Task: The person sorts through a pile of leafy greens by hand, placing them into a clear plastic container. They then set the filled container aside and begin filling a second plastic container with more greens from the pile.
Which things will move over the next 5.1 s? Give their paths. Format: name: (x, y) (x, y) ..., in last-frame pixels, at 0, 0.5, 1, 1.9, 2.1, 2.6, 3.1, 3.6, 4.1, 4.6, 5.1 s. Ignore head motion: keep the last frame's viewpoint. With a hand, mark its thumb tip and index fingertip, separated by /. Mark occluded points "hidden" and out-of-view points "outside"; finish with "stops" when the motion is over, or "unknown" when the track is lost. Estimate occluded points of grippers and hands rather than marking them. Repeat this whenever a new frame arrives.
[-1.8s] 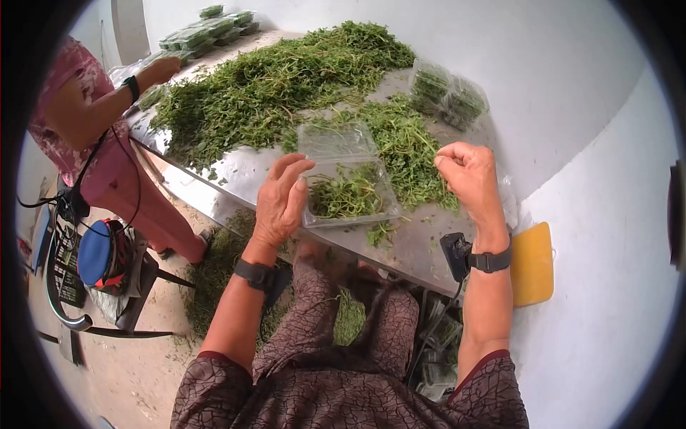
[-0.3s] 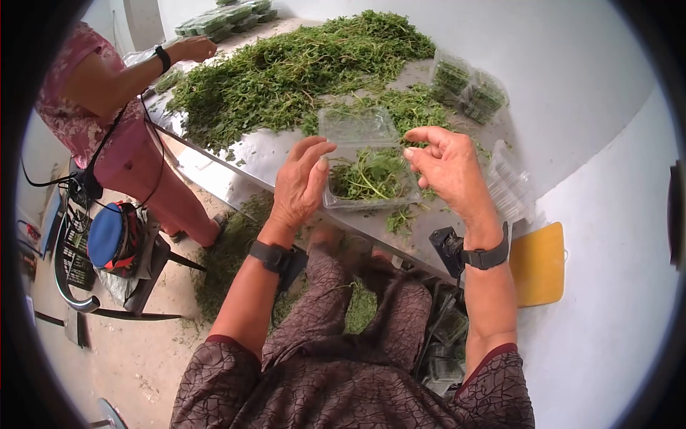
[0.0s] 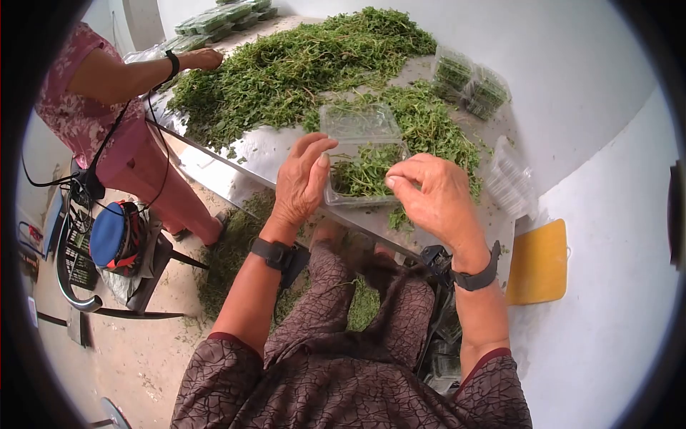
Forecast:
left hand: (324, 154)/(332, 142) (322, 154)/(334, 144) (346, 186)/(351, 142) (389, 235)/(377, 174) (410, 233)/(394, 174) (372, 188)/(366, 159) (370, 185)/(364, 167) (371, 201)/(373, 174) (356, 218)/(349, 204) (376, 212)/(372, 195) (360, 184)/(355, 166)
right hand: (395, 180)/(394, 176) (369, 209)/(366, 196) (400, 189)/(403, 172) (407, 218)/(408, 198) (409, 220)/(410, 195) (403, 221)/(407, 191) (403, 223)/(406, 194) (403, 223)/(405, 194) stops

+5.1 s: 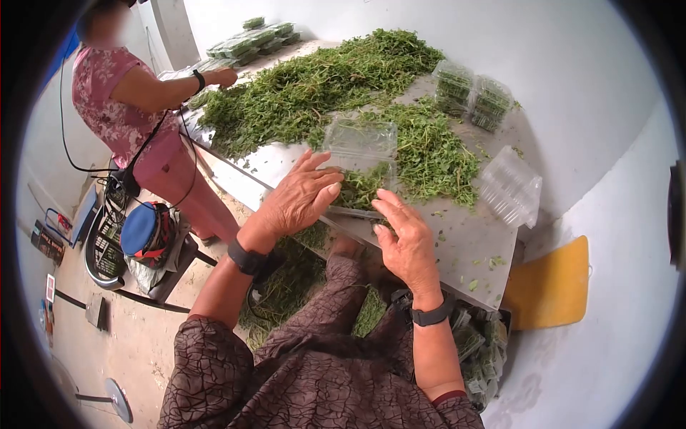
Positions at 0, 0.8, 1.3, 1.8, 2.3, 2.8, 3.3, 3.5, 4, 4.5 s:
left hand: (338, 188)/(342, 174) (284, 205)/(297, 180) (299, 157)/(313, 154) (302, 155)/(308, 161) stops
right hand: (381, 229)/(380, 202) (379, 228)/(378, 201) (430, 201)/(436, 186) (460, 179)/(462, 184) (439, 186)/(442, 185) (445, 190)/(445, 189) (412, 142)/(411, 140) (413, 134)/(415, 130) (416, 150)/(425, 133) (447, 139)/(441, 135)

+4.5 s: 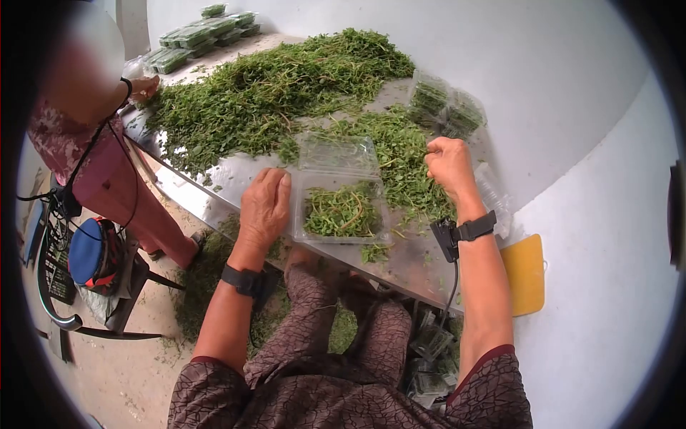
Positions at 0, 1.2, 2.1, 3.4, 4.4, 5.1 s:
left hand: (286, 176)/(285, 176) (286, 176)/(285, 176) (270, 193)/(287, 181) (368, 232)/(364, 204) (319, 226)/(331, 205) (345, 234)/(331, 232)
right hand: (432, 158)/(426, 153) (353, 219)/(361, 206) (358, 245)/(356, 230) (383, 242)/(382, 220) stops

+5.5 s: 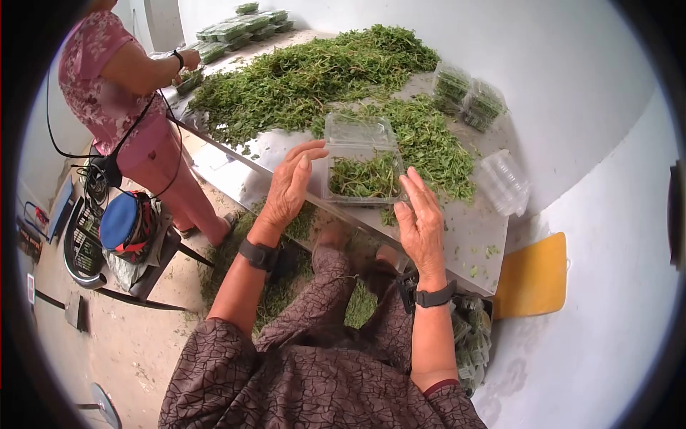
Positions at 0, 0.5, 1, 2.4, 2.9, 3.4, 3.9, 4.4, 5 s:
clear plastic clamshell container with greens: (363, 163) (363, 161) (364, 163) (349, 163) stops
stack of empty clear plastic containers: (503, 183) (503, 183) (503, 183) (509, 180) (503, 167) (477, 152) (488, 145) (483, 143) (483, 143)
left hand: (306, 155)/(326, 153) (319, 148)/(327, 137) (324, 153)/(331, 144) (311, 156)/(315, 142) stops
right hand: (397, 202)/(404, 177) (404, 198)/(412, 181) (404, 199)/(407, 191) (511, 204)/(525, 185) (503, 199)/(507, 199) (487, 181)/(488, 177) (466, 166)/(469, 155) (434, 167)/(441, 171) (429, 141)/(425, 143)

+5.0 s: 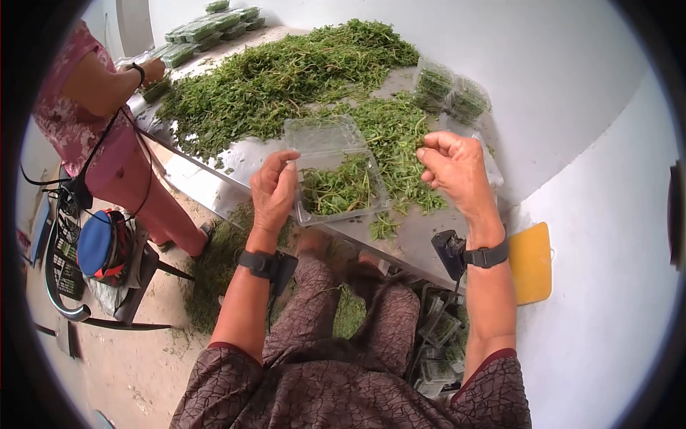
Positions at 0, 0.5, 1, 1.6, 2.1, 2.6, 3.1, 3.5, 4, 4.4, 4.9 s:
right hand: (422, 150)/(417, 152) (407, 156)/(406, 147) (393, 137)/(384, 118) (408, 125)/(402, 125) (414, 157)/(404, 137) (416, 152)/(417, 152) (391, 133)/(386, 121) (423, 168)/(423, 166) (415, 160)/(411, 149) (411, 170)/(403, 169) (406, 191)/(410, 190)

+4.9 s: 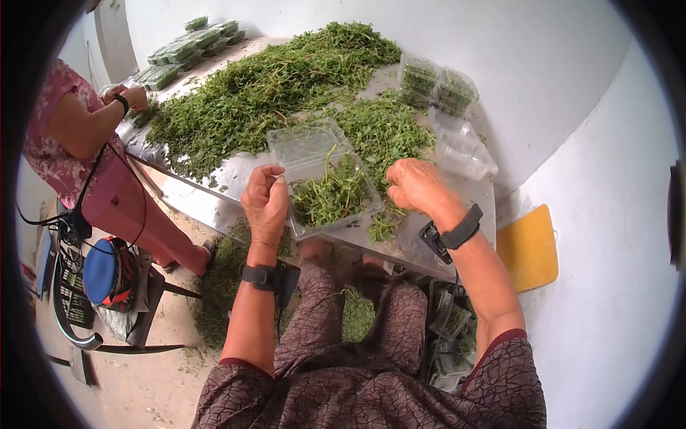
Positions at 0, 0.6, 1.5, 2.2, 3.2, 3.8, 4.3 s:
small clump of leafy greens: (383, 227) (383, 227) (383, 227) (383, 227) (383, 227) (379, 227) (400, 199)
right hand: (400, 190)/(404, 189) (368, 157)/(364, 148) (402, 175)/(397, 173) (415, 193)/(419, 192) (410, 156)/(411, 161) (394, 227)/(411, 220) (418, 209)/(425, 210)

